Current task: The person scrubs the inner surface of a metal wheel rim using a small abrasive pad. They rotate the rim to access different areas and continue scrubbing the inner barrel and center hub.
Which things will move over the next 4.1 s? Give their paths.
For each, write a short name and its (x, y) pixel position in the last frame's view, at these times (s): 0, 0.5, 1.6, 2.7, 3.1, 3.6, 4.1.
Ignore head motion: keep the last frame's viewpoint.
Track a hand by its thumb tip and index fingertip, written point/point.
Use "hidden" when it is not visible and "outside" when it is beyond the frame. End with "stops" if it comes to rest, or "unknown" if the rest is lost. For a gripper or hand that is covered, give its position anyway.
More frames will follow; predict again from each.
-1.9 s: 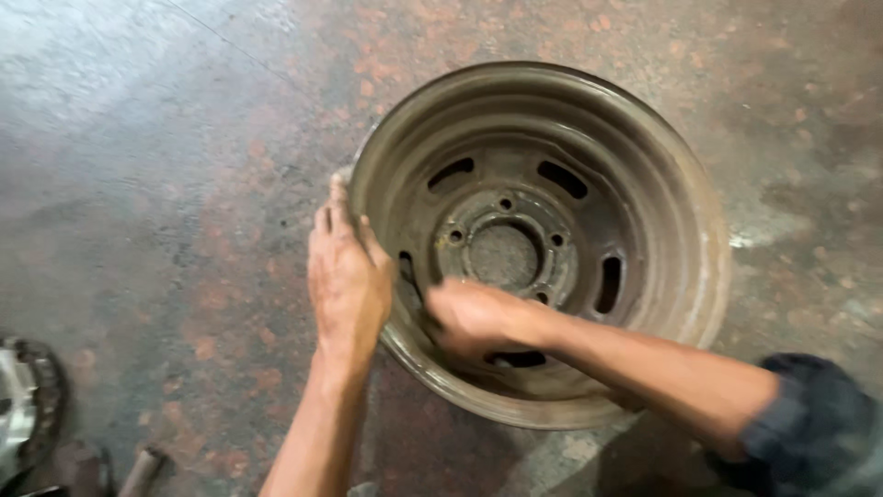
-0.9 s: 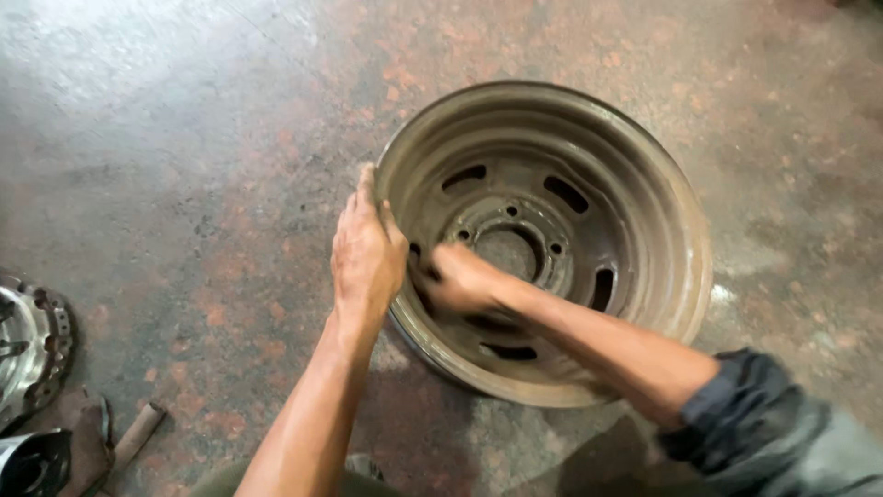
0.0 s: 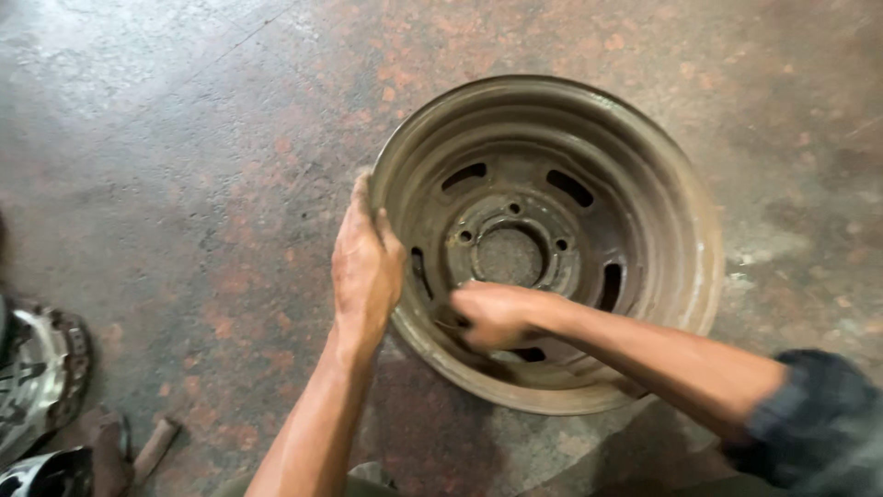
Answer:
metal wheel rim: (544, 244) (542, 251) (534, 242) (524, 242) (528, 240) stops
small brown abrasive pad: (454, 319) (424, 228) (431, 238) (418, 234) (428, 222) stops
right hand: (458, 323)/(461, 319) (415, 239)/(407, 236) (426, 242)/(425, 237) (402, 255)/(398, 225) (413, 247)/(411, 213) (419, 253)/(409, 216) (416, 244)/(414, 200)

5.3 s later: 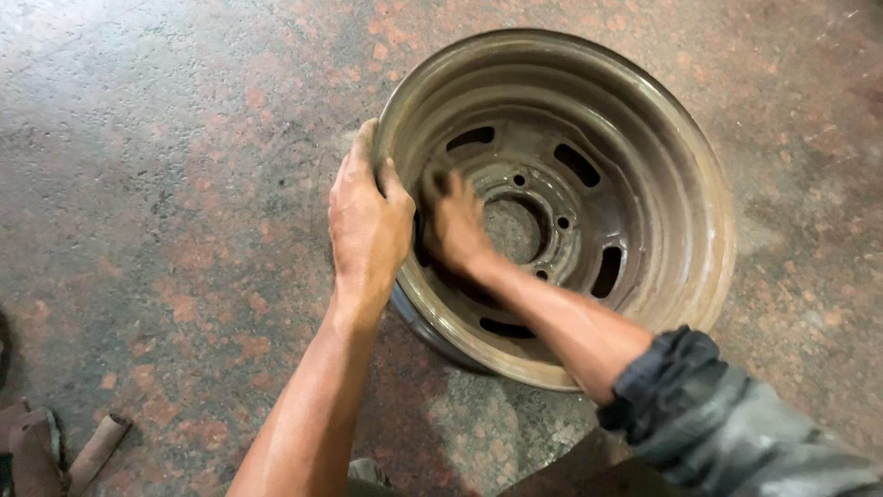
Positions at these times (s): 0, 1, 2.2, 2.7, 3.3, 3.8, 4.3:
small brown abrasive pad: (436, 181) (430, 199) (439, 173) (434, 174) (432, 195) (450, 185) (445, 189)
right hand: (428, 222)/(419, 175) (418, 227)/(413, 175) (430, 221)/(426, 160) (430, 221)/(428, 163) (431, 241)/(413, 192) (448, 218)/(431, 179) (437, 241)/(429, 181)

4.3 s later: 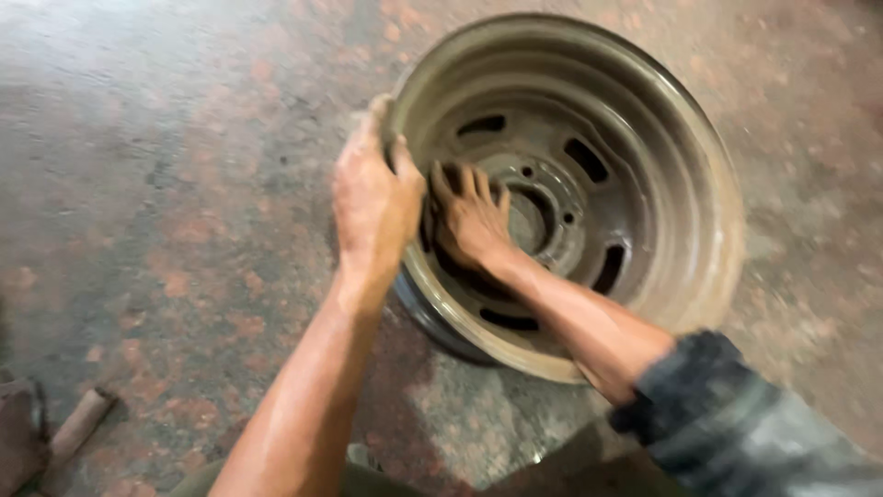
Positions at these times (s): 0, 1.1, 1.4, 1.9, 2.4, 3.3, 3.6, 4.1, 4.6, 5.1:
metal wheel rim: (563, 197) (566, 207) (558, 203) (559, 199) (558, 202) (554, 212) (548, 197) stops
small brown abrasive pad: (450, 178) (450, 164) (432, 163) (439, 159) (440, 166) (432, 217) (490, 203) (487, 174) (481, 199) (478, 193)
right hand: (439, 231)/(434, 170) (429, 195)/(427, 157) (436, 178)/(426, 145) (443, 177)/(436, 141) (449, 177)/(437, 152) (445, 233)/(444, 224) (492, 211)/(469, 183) (505, 188)/(471, 157) (514, 213)/(487, 174) (518, 218)/(514, 216)

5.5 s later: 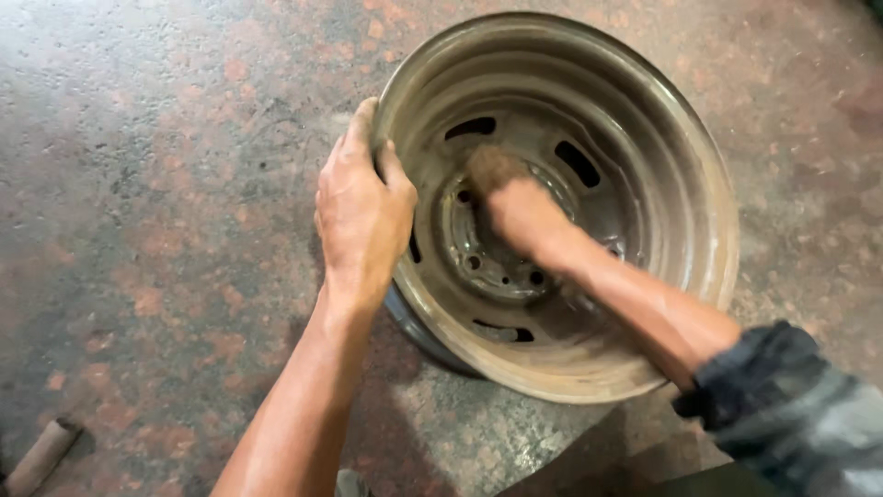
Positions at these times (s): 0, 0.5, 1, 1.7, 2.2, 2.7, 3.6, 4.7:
small brown abrasive pad: (479, 173) (458, 195) (437, 233) (434, 244) (441, 243) (436, 196) (426, 231) (425, 224)
right hand: (485, 213)/(452, 168) (476, 248)/(445, 192) (476, 253)/(430, 214) (463, 286)/(423, 238) (439, 237)/(452, 212) (430, 208)/(436, 189) (426, 233)/(425, 213) (424, 230)/(438, 198)

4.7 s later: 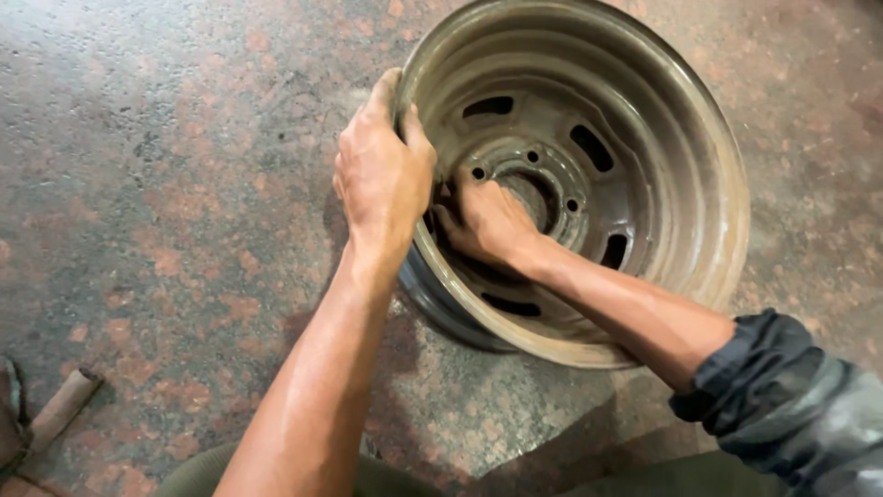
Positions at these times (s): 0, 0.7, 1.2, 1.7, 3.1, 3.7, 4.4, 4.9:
metal wheel rim: (568, 182) (564, 187) (565, 185) (568, 181) (586, 163) (565, 167) (565, 161) (573, 169)
small brown abrasive pad: (443, 204) (442, 205) (438, 213) (438, 163) (703, 200) (458, 212) (460, 198) (458, 152)
left hand: (407, 105)/(389, 70) (407, 112)/(389, 76) (406, 106)/(386, 74) (406, 109)/(388, 73) (465, 224)/(403, 193) (415, 139)/(383, 109) (415, 143)/(386, 116) (418, 147)/(389, 118)
right hand: (442, 210)/(456, 179) (454, 209)/(452, 184) (454, 221)/(452, 189) (449, 177)/(447, 149) (723, 175)/(732, 156) (472, 217)/(457, 190) (464, 209)/(465, 203) (452, 154)/(465, 137)

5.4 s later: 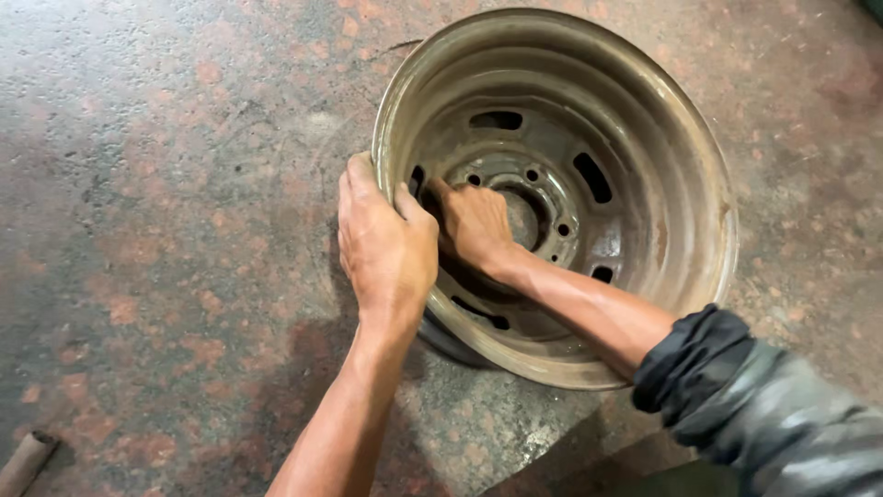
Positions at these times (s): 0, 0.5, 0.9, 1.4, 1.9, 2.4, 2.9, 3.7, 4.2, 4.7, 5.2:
metal wheel rim: (555, 197) (561, 197) (557, 198) (560, 199) (564, 203) (550, 196) (578, 197) (560, 180) stops
small brown abrasive pad: (432, 200) (450, 225) (448, 225) (452, 248) (433, 187) (598, 311) (699, 198) (436, 185) (440, 201) (454, 230) (533, 280)
left hand: (400, 186)/(370, 156) (403, 190)/(373, 159) (404, 191)/(379, 159) (404, 189)/(379, 158) (411, 190)/(383, 161) (403, 153)/(369, 101) (469, 287)/(415, 258) (415, 190)/(378, 134) (413, 193)/(378, 138) (400, 159)/(379, 134) (407, 157)/(375, 127)
right hand: (437, 221)/(437, 199) (442, 236)/(448, 221) (444, 235)/(449, 227) (456, 260)/(455, 238) (440, 195)/(443, 185) (590, 290)/(586, 276) (694, 185)/(692, 165) (450, 199)/(450, 183) (450, 211)/(446, 190) (460, 251)/(457, 230) (548, 276)/(528, 274)

